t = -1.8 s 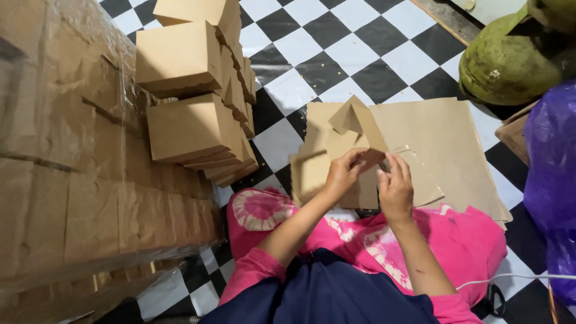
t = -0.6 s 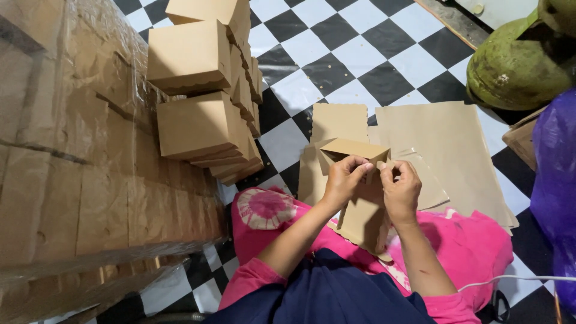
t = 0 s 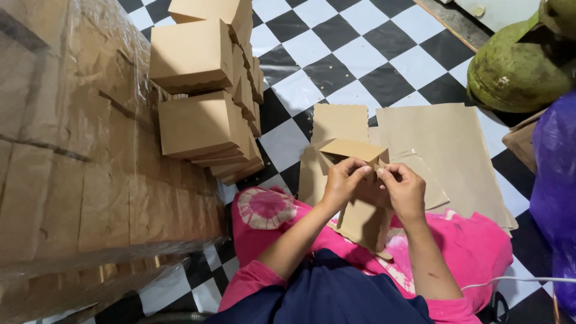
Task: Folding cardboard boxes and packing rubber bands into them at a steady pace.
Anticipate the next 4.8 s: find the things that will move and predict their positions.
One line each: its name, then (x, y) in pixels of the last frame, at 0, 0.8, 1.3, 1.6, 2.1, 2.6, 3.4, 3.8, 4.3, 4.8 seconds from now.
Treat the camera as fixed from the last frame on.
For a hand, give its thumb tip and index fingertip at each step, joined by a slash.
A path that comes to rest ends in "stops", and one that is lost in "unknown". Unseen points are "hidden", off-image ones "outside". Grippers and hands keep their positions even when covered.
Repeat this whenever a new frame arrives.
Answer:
brown cardboard box with scalloped lid: (363, 193) (375, 198) (367, 136) (343, 148) (334, 161) (330, 165) (331, 166) (330, 166) (333, 164) (336, 164)
left hand: (369, 167)/(368, 166) (372, 162)/(383, 167) (378, 187)/(376, 189) (340, 189)/(337, 191) (352, 198)/(352, 201) (348, 196)/(342, 200) (350, 196)/(345, 198) (351, 197)/(346, 199) (350, 206)/(352, 201) (350, 209)/(353, 201)
right hand: (380, 171)/(382, 169) (383, 162)/(397, 155) (442, 152)/(446, 140) (381, 182)/(383, 177) (370, 186)/(373, 182) (352, 200)/(354, 201) (350, 200)/(351, 200) (351, 205)/(354, 203) (355, 207)/(355, 204) (355, 206)/(359, 198)

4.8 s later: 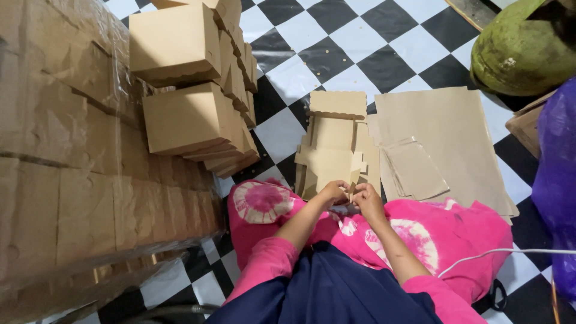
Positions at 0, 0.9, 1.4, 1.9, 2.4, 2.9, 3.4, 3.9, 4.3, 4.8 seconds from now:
brown cardboard box with scalloped lid: (333, 153) (336, 158) (341, 155) (340, 164) (330, 164) (327, 167) (324, 168) (329, 168) stops
left hand: (349, 198)/(352, 191) (345, 198)/(348, 188) (338, 197)/(335, 198) (340, 210)/(340, 205) (342, 183)/(340, 177) (344, 190)/(343, 190) (343, 190)/(340, 189) (345, 194)/(343, 190) (348, 195)/(348, 190) (348, 191)/(350, 188)
right hand: (353, 196)/(357, 188) (357, 192)/(366, 176) (359, 180)/(359, 182) (351, 189)/(352, 189) (345, 197)/(355, 186) (343, 193)/(353, 188) (344, 193)/(355, 187) (346, 195)/(354, 187) (350, 195)/(354, 188) (352, 194)/(361, 187)

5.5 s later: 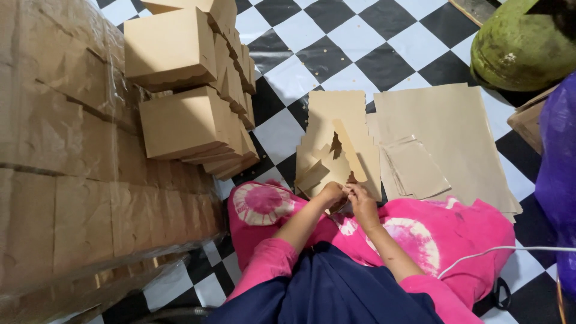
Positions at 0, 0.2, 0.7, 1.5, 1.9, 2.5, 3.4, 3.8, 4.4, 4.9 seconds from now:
brown cardboard box with scalloped lid: (331, 167) (337, 165) (363, 163) (344, 155) (339, 154) (341, 157) (340, 169) (339, 170) stops
left hand: (350, 195)/(349, 195) (347, 200)/(346, 196) (337, 196)/(339, 180) (336, 179)/(334, 181) (334, 170)/(328, 169) (351, 177)/(346, 175) (354, 177)/(354, 166) (354, 178)/(351, 167) (354, 177)/(353, 167) (354, 177)/(348, 160)
right hand: (348, 194)/(347, 185) (350, 193)/(349, 190) (372, 172)/(375, 169) (363, 176)/(355, 176) (365, 168)/(362, 169) (356, 168)/(356, 168) (359, 174)/(368, 165) (359, 178)/(364, 171) (357, 177)/(362, 171) (360, 175)/(365, 165)

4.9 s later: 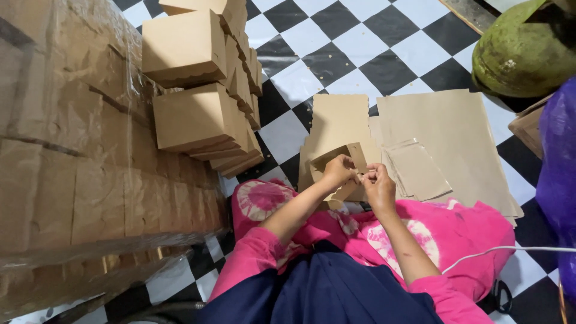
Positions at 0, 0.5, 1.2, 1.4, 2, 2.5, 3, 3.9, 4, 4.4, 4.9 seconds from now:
brown cardboard box with scalloped lid: (340, 176) (340, 174) (364, 165) (364, 163) (341, 166) (344, 172) (346, 174) (316, 168) (326, 164) (332, 168) (324, 161)
left hand: (358, 181)/(353, 164) (359, 175)/(353, 161) (367, 172)/(368, 155) (366, 183)/(368, 155) (350, 194)/(359, 191) (346, 200)/(349, 198) (358, 211)/(366, 204) (337, 186)/(332, 183) (335, 183)/(331, 181) (344, 185)/(340, 186) (344, 195)/(344, 196)
right hand: (364, 180)/(369, 170) (364, 181)/(368, 166) (373, 184)/(391, 164) (371, 181)/(394, 163) (376, 189)/(388, 177) (362, 198)/(374, 184) (372, 188)/(376, 175) (343, 195)/(343, 191) (345, 191)/(343, 188) (353, 181)/(351, 179) (350, 196)/(355, 183)

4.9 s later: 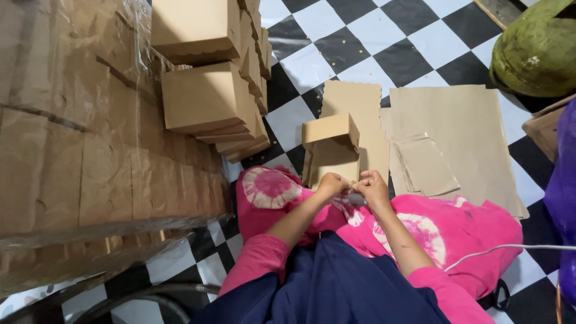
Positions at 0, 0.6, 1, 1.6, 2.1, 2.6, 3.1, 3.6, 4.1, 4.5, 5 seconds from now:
brown cardboard box with scalloped lid: (332, 151) (331, 152) (330, 148) (361, 150) (368, 182) (351, 179) (351, 170) (332, 153) (355, 131) (334, 145) (346, 162)
left hand: (350, 187)/(351, 188) (350, 185)/(350, 183) (353, 180)/(354, 175) (360, 178)/(362, 167) (323, 180)/(326, 169) (353, 160)/(352, 155) (375, 169)/(368, 166) (365, 169)/(360, 161) (364, 157)/(358, 155) (368, 147)/(368, 145) (365, 148)/(364, 144)
right hand: (356, 188)/(362, 175) (357, 185)/(360, 178) (357, 180)/(364, 172) (357, 179)/(360, 175) (412, 157)/(413, 144) (395, 159)/(397, 152) (375, 169)/(369, 151) (369, 174)/(370, 160) (378, 157)/(379, 157) (382, 150)/(384, 152) (375, 147)/(379, 149)

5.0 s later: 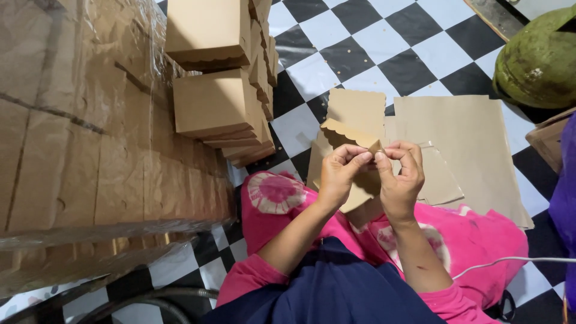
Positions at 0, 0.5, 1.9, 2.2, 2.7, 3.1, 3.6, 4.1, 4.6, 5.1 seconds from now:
brown cardboard box with scalloped lid: (351, 167) (344, 162) (353, 162) (344, 164) (369, 175) (351, 176) (341, 174) (345, 168) stops
small glossy brown paper liner: (439, 178) (439, 178) (439, 178) (439, 178) (439, 178) (439, 178) (434, 178) (431, 175) (450, 177) (451, 178)
left hand: (370, 153)/(369, 149) (371, 155)/(368, 152) (376, 160)/(373, 158) (350, 144)/(348, 145) (341, 174)/(328, 157) (321, 178)/(319, 163) (312, 177)/(309, 159) (327, 187)/(317, 188) (402, 163)/(402, 150) (406, 170)/(408, 172)
right hand: (380, 152)/(384, 154) (379, 155)/(381, 154) (379, 161)/(386, 149) (379, 179)/(392, 153) (396, 163)/(406, 143) (386, 181)/(394, 160) (453, 190)/(455, 186) (455, 181)/(451, 181) (455, 184)/(455, 180) (454, 186)/(457, 182)

